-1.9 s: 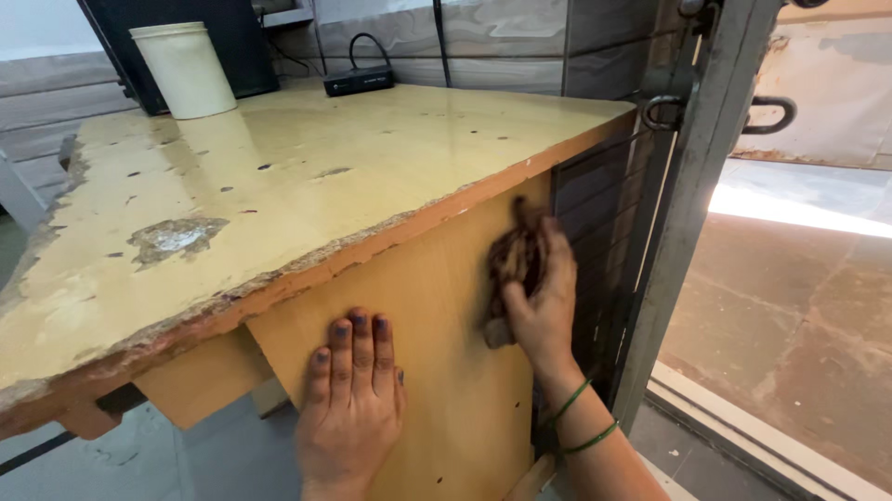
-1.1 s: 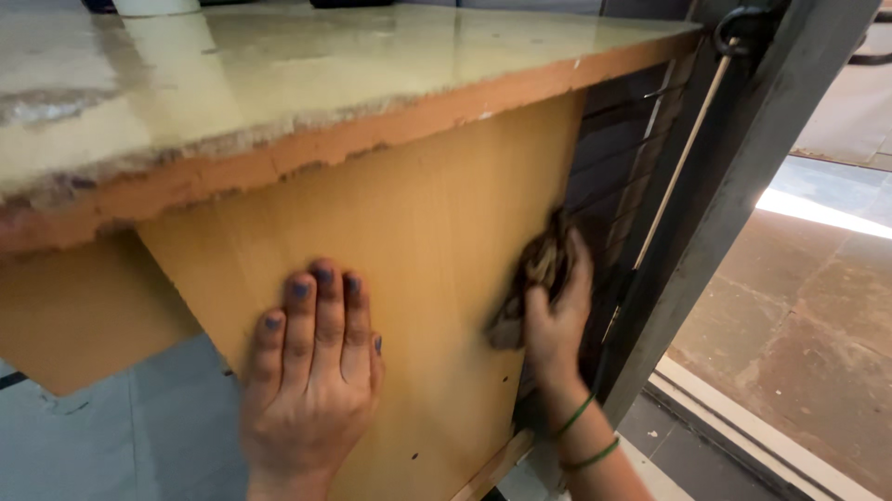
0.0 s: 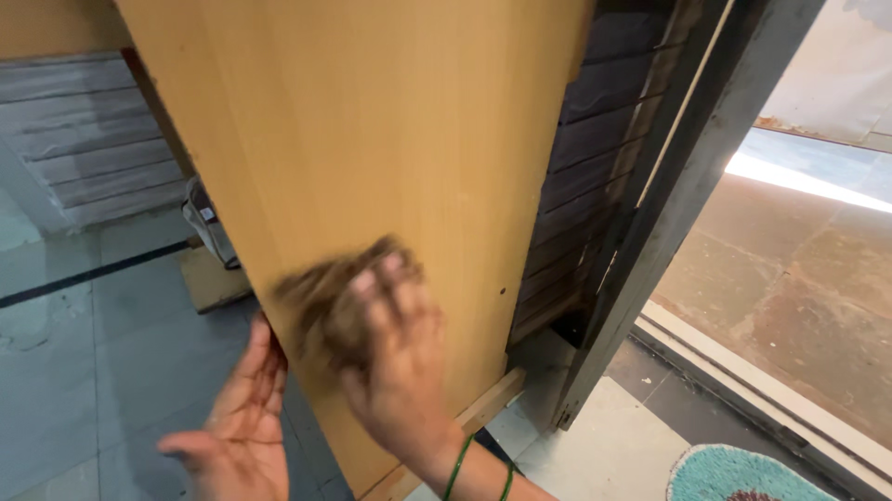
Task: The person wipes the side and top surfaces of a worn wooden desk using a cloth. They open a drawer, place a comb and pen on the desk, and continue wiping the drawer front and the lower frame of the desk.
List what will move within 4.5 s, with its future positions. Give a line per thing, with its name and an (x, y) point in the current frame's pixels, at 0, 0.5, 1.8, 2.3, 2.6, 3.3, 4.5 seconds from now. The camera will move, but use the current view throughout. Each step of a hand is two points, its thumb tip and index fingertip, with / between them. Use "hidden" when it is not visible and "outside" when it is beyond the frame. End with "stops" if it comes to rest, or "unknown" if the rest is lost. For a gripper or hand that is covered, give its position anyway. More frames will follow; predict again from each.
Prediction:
brown cloth: (334, 306) (366, 358) (454, 299) (371, 302) (449, 338) (472, 309) (331, 408)
left hand: (162, 441)/(262, 338) (306, 442)/(273, 367) (322, 401)/(264, 362) (345, 367)/(343, 311) (342, 354)/(352, 293) (352, 351)/(354, 304) (282, 466)/(233, 422)
right hand: (358, 360)/(369, 285) (392, 381)/(369, 353) (455, 307)/(483, 255) (379, 344)/(380, 278) (448, 339)/(482, 294) (473, 310)/(507, 266) (333, 445)/(354, 384)

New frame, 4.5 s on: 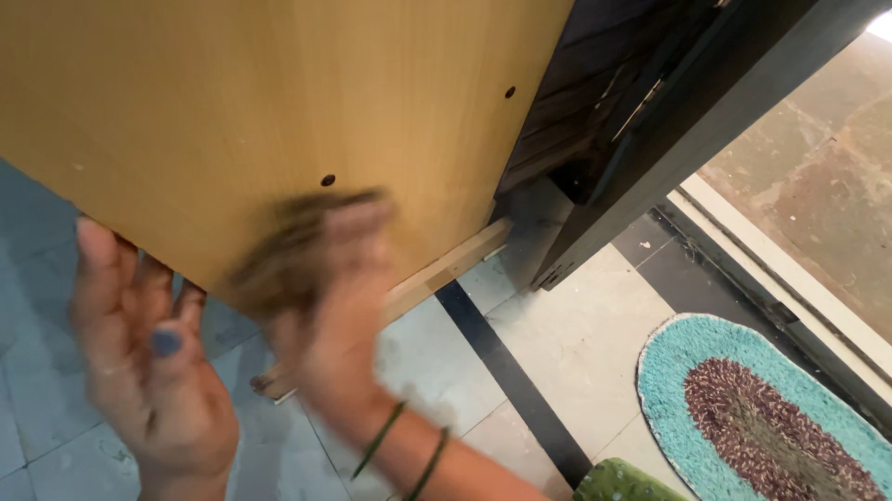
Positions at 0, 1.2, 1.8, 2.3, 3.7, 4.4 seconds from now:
brown cloth: (295, 253) (458, 240) (250, 215) (356, 361) (388, 339) (462, 297)
left hand: (180, 321)/(95, 240) (173, 369)/(200, 280) (141, 374)/(250, 273) (292, 394)/(291, 374) (356, 404)/(345, 364) (312, 398)/(312, 361)
right hand: (300, 302)/(328, 225) (471, 223)/(500, 206) (263, 285)/(238, 218) (354, 383)/(329, 360) (408, 317)/(428, 298) (465, 302)/(480, 273)

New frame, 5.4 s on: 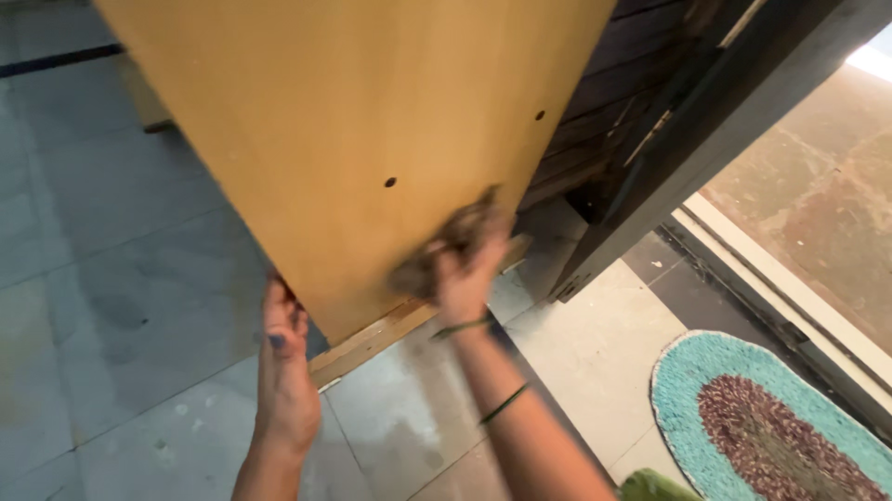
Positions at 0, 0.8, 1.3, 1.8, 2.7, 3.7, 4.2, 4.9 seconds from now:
brown cloth: (449, 248) (521, 178) (625, 100) (527, 6) hidden hidden hidden hidden
left hand: (273, 334)/(290, 254) (366, 328)/(301, 266) (421, 153)/(361, 4) (435, 153)/(391, 7) (397, 39)/outside unknown
right hand: (439, 247)/(493, 197) (528, 175)/(574, 126) (617, 130)/(664, 60) (497, 114)/outside unknown

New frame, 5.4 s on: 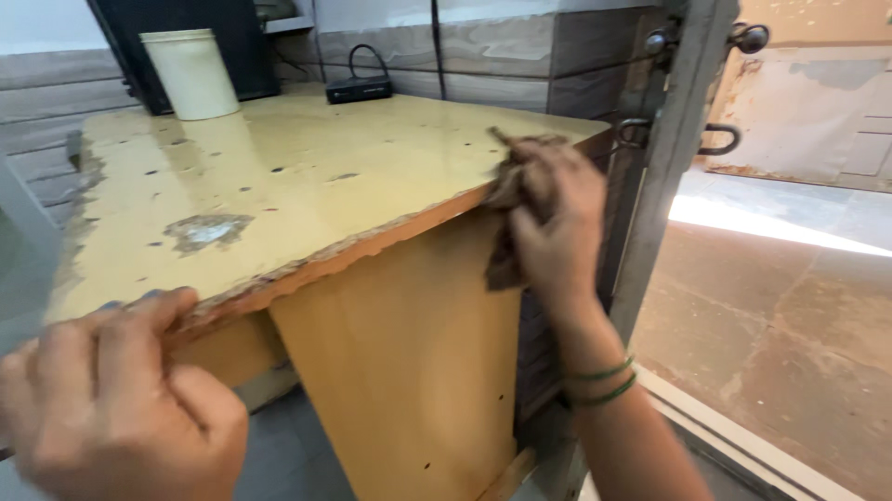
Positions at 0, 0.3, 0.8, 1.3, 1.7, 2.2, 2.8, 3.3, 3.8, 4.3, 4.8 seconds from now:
brown cloth: (519, 202) (449, 233) (441, 264) (549, 132) (444, 212) (477, 257) (508, 320) (548, 270) (587, 299) (601, 482) outside
left hand: (153, 364)/(179, 308) (413, 258)/(395, 199) (414, 276)/(378, 223) (443, 279)/(393, 214) (289, 303)/(214, 240) (360, 375)/(301, 320) (442, 385)/(386, 317) (412, 322)/(405, 267) (353, 261)/(376, 205) (394, 320)/(434, 250) (372, 335)/(419, 267)
right hand: (523, 208)/(526, 147) (438, 265)/(440, 210) (463, 282)/(456, 262) (549, 116)/(587, 61) (412, 214)/(428, 186) (483, 207)/(483, 160) (546, 260)/(536, 201) (543, 186)/(556, 137) (558, 178)/(593, 117) (528, 360)/(598, 291) (442, 355)/(474, 325)

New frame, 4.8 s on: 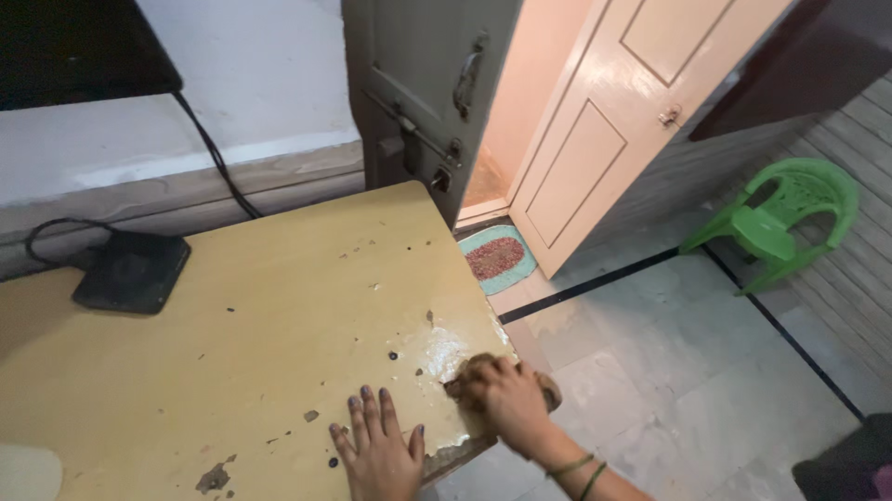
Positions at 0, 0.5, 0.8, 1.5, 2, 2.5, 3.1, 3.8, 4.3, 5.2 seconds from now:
brown cloth: (485, 383) (481, 390) (478, 413) (421, 471) outside outside outside stops
shallow wooden drawer: (453, 462) (453, 462) (453, 462) (453, 462) (453, 462) (453, 462) (453, 462) outside outside outside
left hand: (416, 428)/(380, 389) (415, 431)/(380, 390) (418, 429)/(385, 387) outside/(197, 496) outside outside outside outside outside outside
right hand: (477, 398)/(463, 381) (469, 402)/(465, 392) (485, 418)/(465, 395) outside/(403, 460) outside outside outside outside outside outside

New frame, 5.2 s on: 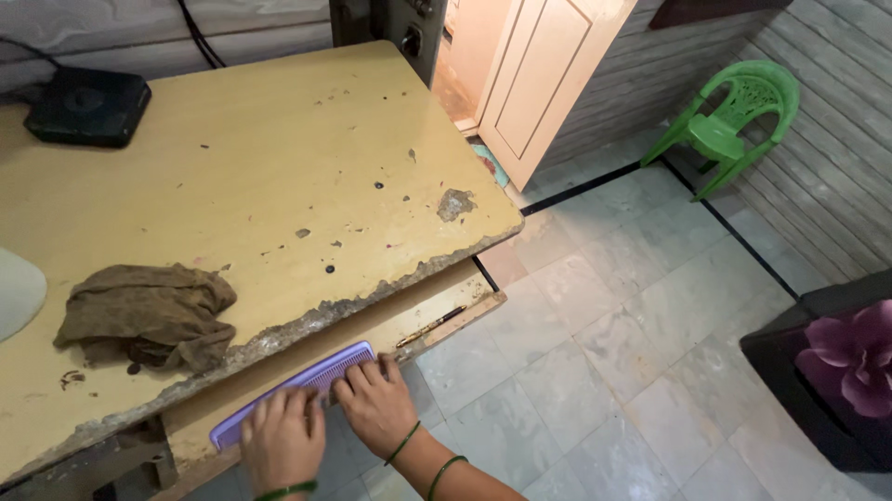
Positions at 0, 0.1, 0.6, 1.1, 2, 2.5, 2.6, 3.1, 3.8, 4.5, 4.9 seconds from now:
brown cloth: (148, 317) (148, 317) (148, 317) (148, 317) (148, 317) (148, 317) (148, 317) (148, 317) (148, 317) (109, 307) (163, 348)
shallow wooden drawer: (332, 373) (330, 374) (336, 369) (333, 367) (338, 380) (358, 361) (359, 363) (339, 380) (341, 376) (340, 372) (333, 394)
purple comb: (293, 392) (293, 392) (293, 392) (298, 404) (396, 339) (289, 288) (292, 288) (287, 268) stops
gold and black pen: (431, 326) (431, 326) (431, 326) (431, 326) (363, 299) (329, 286) (327, 281) (325, 260) stops
left hand: (318, 404)/(307, 392) (328, 432)/(310, 393) (337, 427)/(319, 400) (313, 397)/(314, 376) (417, 333)/(415, 324) (332, 280)/(311, 257) (336, 284)/(313, 250) (348, 453)/(333, 412) (298, 464)/(280, 462) (258, 429)/(290, 440) (227, 434)/(278, 426)
right hand: (343, 398)/(342, 386) (346, 398)/(343, 388) (355, 402)/(347, 392) (355, 404)/(349, 393) (355, 417)/(351, 407) (361, 414)/(356, 406) (362, 412)/(358, 406) (365, 408)/(360, 399) (355, 419)/(345, 409) (123, 346)/(90, 313) (206, 384)/(188, 341)

